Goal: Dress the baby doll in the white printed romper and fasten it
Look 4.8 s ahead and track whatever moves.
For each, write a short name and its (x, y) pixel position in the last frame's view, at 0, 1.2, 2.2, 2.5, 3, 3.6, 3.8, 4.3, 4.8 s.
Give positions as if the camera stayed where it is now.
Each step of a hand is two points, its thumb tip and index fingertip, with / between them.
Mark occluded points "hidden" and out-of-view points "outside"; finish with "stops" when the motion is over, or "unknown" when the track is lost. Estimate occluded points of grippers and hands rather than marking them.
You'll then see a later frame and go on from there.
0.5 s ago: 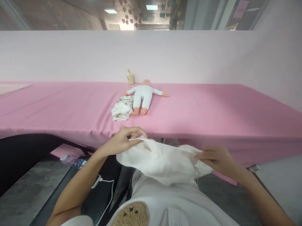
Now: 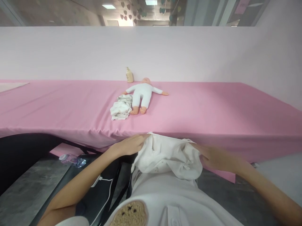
white garment with green print: (168, 157) (169, 131) (161, 138) (161, 138) (158, 145) (154, 152) (145, 141) (135, 140) (136, 130)
left hand: (146, 141)/(154, 137) (165, 125)/(164, 124) (162, 120)/(157, 120) (158, 123)/(156, 122) (154, 123)/(152, 120) (152, 129)/(146, 125) (141, 123)/(137, 121) (131, 123)/(126, 122) (130, 123)/(125, 121)

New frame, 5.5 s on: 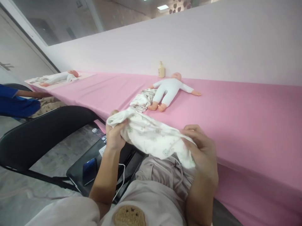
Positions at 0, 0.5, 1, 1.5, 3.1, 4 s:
white garment with green print: (152, 136) (120, 157) (134, 152) (164, 151) (147, 90) (147, 90)
white printed long-sleeved romper top: hidden hidden hidden hidden (138, 105) (147, 132)
folded white printed baby pants: (141, 102) (141, 102) (141, 102) (141, 102) (139, 101) (147, 125)
left hand: (130, 120)/(120, 123) (96, 121)/(113, 118) (83, 109)/(124, 117) (158, 138)/(154, 129) (145, 108)/(146, 101) (142, 133)/(150, 117)
right hand: (181, 137)/(177, 131) (147, 160)/(147, 159) (144, 154)/(150, 154) (162, 134)/(162, 126) (162, 131)/(159, 130) unknown

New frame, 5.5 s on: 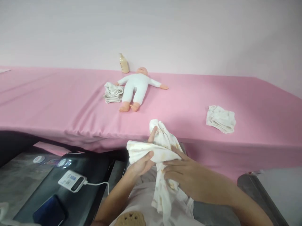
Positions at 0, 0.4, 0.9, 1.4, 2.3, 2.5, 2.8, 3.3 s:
white printed long-sleeved romper top: (158, 157) (144, 140) (159, 145) (169, 170) (164, 147) (164, 148) (162, 153) (158, 154)
left hand: (151, 146)/(160, 131) (132, 136)/(145, 128) (115, 139)/(91, 133) (170, 152)/(172, 153) (163, 142)/(165, 145) (164, 144)/(164, 143) (161, 145)/(159, 142) (151, 145)/(152, 144)

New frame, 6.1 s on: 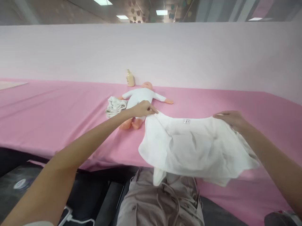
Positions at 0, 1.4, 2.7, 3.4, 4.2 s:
white printed long-sleeved romper top: (193, 148) (186, 118) (186, 118) (160, 122) (158, 118)
baby doll: (143, 97) (143, 94) (176, 100) (172, 94) (177, 101)
left hand: (154, 112)/(157, 113) (141, 91)/(134, 95) (176, 106)/(172, 99) (158, 101)/(154, 104) (160, 92)/(160, 92)

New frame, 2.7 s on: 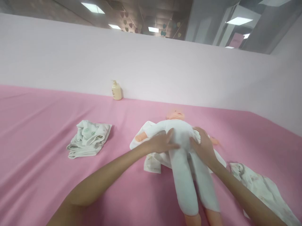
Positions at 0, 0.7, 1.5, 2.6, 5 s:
white printed long-sleeved romper top: (156, 154) (153, 148) (152, 146) (153, 142) (158, 144)
baby doll: (183, 141) (185, 141) (186, 145) (180, 143) (171, 153)
left hand: (179, 144)/(172, 128) (152, 126)/(147, 128) (157, 121)/(156, 120) (158, 116)/(158, 118) (197, 140)/(193, 129)
right hand: (190, 137)/(190, 129) (157, 123)/(157, 116) (155, 136)/(152, 129) (189, 140)/(187, 142) (197, 125)/(197, 125)

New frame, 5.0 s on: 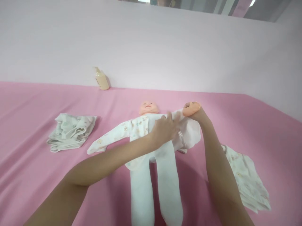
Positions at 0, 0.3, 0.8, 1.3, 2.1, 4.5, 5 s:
white printed long-sleeved romper top: (144, 133) (141, 134) (141, 135) (147, 139) (153, 134) (156, 145) (155, 157)
baby doll: (151, 141) (151, 143) (151, 145) (153, 148) stops
left hand: (179, 127)/(177, 116) (175, 118)/(179, 110) (175, 123)/(178, 118) (174, 122)/(170, 120) (146, 128)/(138, 131) (133, 181)/(132, 172) unknown
right hand: (185, 112)/(184, 111) (192, 108)/(189, 106) (187, 111)/(185, 109) (165, 136)/(161, 137) outside unknown

